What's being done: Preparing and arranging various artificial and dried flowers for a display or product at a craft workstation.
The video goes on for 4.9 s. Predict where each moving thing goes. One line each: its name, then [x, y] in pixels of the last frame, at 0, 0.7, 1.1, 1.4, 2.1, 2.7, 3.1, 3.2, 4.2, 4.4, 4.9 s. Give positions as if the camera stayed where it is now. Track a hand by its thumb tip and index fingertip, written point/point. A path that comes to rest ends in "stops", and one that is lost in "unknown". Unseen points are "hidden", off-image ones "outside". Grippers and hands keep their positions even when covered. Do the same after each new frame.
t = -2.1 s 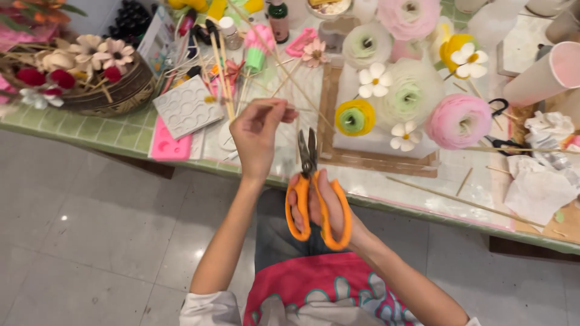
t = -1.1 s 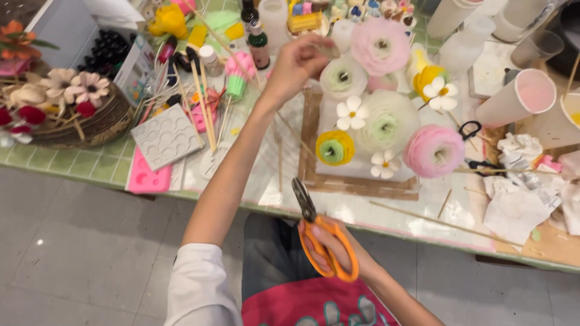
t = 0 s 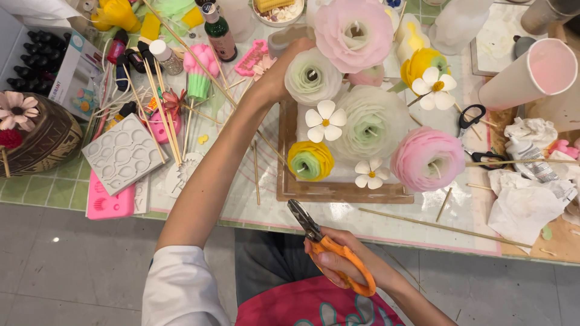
orange-handled scissors: [330, 248] [329, 247] [332, 248] [334, 250] [337, 251] [337, 250] [339, 250] [338, 251] [378, 264] stops
left hand: [327, 79]/[324, 74] [333, 83]/[336, 76] [334, 91]/[341, 68] [331, 91]/[338, 67] [336, 98]/[334, 63] [331, 92]/[331, 77] [330, 90]/[328, 79] [329, 91]/[328, 79] [324, 85]/[324, 66] [326, 89]/[328, 69] [324, 85]/[326, 58]
right hand: [317, 257]/[309, 254] [318, 254]/[310, 255] [320, 254]/[313, 255] [322, 255]/[315, 254] [323, 259]/[317, 259] [321, 257]/[318, 257] [321, 256]/[319, 257] [321, 257]/[319, 259] [368, 268]/[357, 269] stops

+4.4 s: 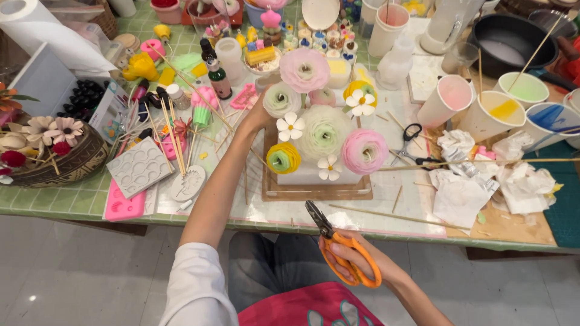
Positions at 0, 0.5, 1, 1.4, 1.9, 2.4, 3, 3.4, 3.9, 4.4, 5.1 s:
orange-handled scissors: [340, 243] [339, 243] [340, 243] [345, 244] [408, 218] [448, 194] [454, 177] [422, 185] [421, 185] [422, 179] [420, 176]
long thin cut stem: [399, 216] [399, 216] [399, 216] [399, 216] [380, 213] [411, 202] hidden hidden hidden hidden hidden
left hand: [295, 115]/[296, 100] [294, 113]/[294, 93] [295, 108]/[296, 95] [290, 104]/[289, 89] [202, 152]/[203, 143] [199, 189]/[202, 182] [230, 173]/[233, 167] [233, 174]/[235, 168] [232, 171]/[235, 165] [151, 156]/[150, 146] [187, 146]/[189, 139]
right hand: [330, 246]/[324, 252] [329, 247]/[323, 251] [330, 245]/[324, 251] [334, 246]/[328, 251] [406, 229]/[410, 204] [438, 207]/[437, 186] [441, 166]/[438, 163] [419, 172]/[413, 169] [414, 172]/[413, 167] [412, 168]/[412, 165] [419, 166]/[415, 162]

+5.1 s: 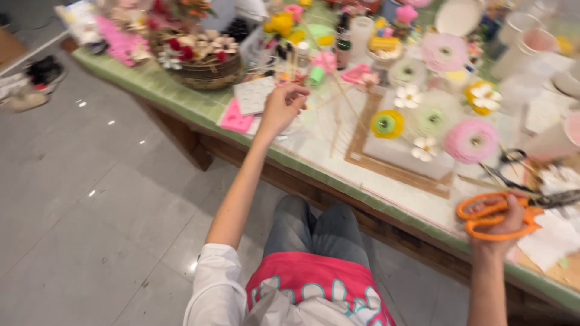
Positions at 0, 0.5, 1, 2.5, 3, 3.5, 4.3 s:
orange-handled scissors: [512, 211] [534, 237] hidden [321, 94] [323, 98] [325, 102] [325, 103]
left hand: [303, 99]/[307, 93] [315, 107]/[319, 104] [48, 42]/[51, 32] outside outside outside outside
right hand: [516, 201]/[512, 196] [552, 238]/[542, 220] unknown

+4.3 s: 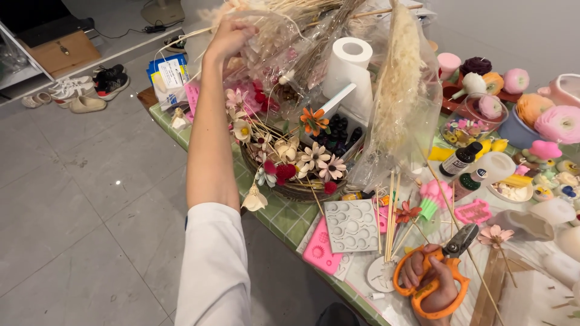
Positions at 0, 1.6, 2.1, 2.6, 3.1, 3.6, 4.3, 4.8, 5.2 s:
orange-handled scissors: [440, 271] [438, 266] [465, 319] outside outside outside outside outside outside
plastic-wrapped bundle of dried stems: [276, 38] [265, 49] hidden hidden hidden hidden hidden hidden hidden
left hand: [254, 32]/[258, 29] [182, 54]/[184, 51] unknown
right hand: [436, 259]/[426, 250] [433, 255]/[426, 249] [439, 303]/[446, 297] outside outside outside outside outside outside

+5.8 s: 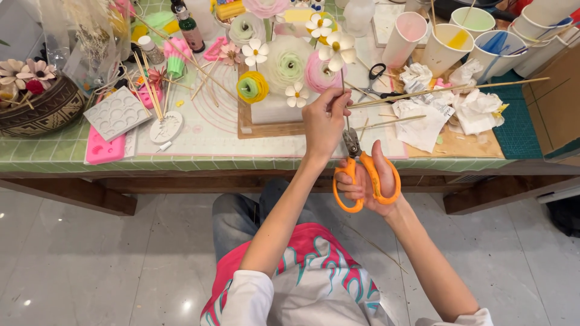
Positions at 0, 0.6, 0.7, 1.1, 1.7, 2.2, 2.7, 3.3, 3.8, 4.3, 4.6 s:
orange-handled scissors: [362, 170] [386, 157] [393, 141] [391, 107] [396, 114] stops
white flower on a long stem: [337, 51] [368, 44] [375, 41] [383, 51] outside outside outside outside outside outside outside
left hand: [347, 95]/[351, 92] [357, 86]/[359, 82] [357, 86]/[359, 82] [367, 93]/[368, 88] [372, 184]/[377, 173] [322, 191]/[325, 185] [311, 212]/[315, 209] [311, 212]/[315, 209] [309, 210]/[313, 208] stops
right hand: [381, 139]/[346, 166] [383, 133]/[369, 157] [375, 135]/[382, 138] [383, 115]/[392, 98] [352, 45]/[348, 38] [328, 63]/[326, 57] [327, 59]/[326, 63] [328, 60]/[324, 60] [326, 59]/[323, 60] [322, 57]/[319, 61] [321, 60]/[319, 59]

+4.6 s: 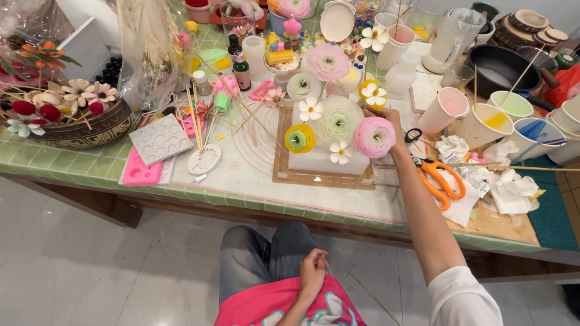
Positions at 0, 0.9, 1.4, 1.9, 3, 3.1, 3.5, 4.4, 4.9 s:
white flower on a long stem: [373, 38] [495, 75] [496, 112] [500, 113] [446, 172] [436, 169] [417, 175] [209, 127] [246, 150]
left hand: [323, 256]/[328, 255] [320, 254]/[325, 252] [322, 252]/[327, 250] [324, 252]/[329, 250] [410, 169]/[412, 162] [407, 169]/[410, 162] [400, 170]/[407, 165] [200, 115]/[199, 102] [223, 115]/[228, 102]
right hand: [365, 112]/[363, 111] [388, 116]/[390, 112] [394, 154]/[395, 149] [396, 153]/[390, 149] [380, 167]/[387, 165] [382, 166]/[389, 163] [385, 165]/[389, 162] [379, 164]/[381, 161] [378, 165]/[378, 161]

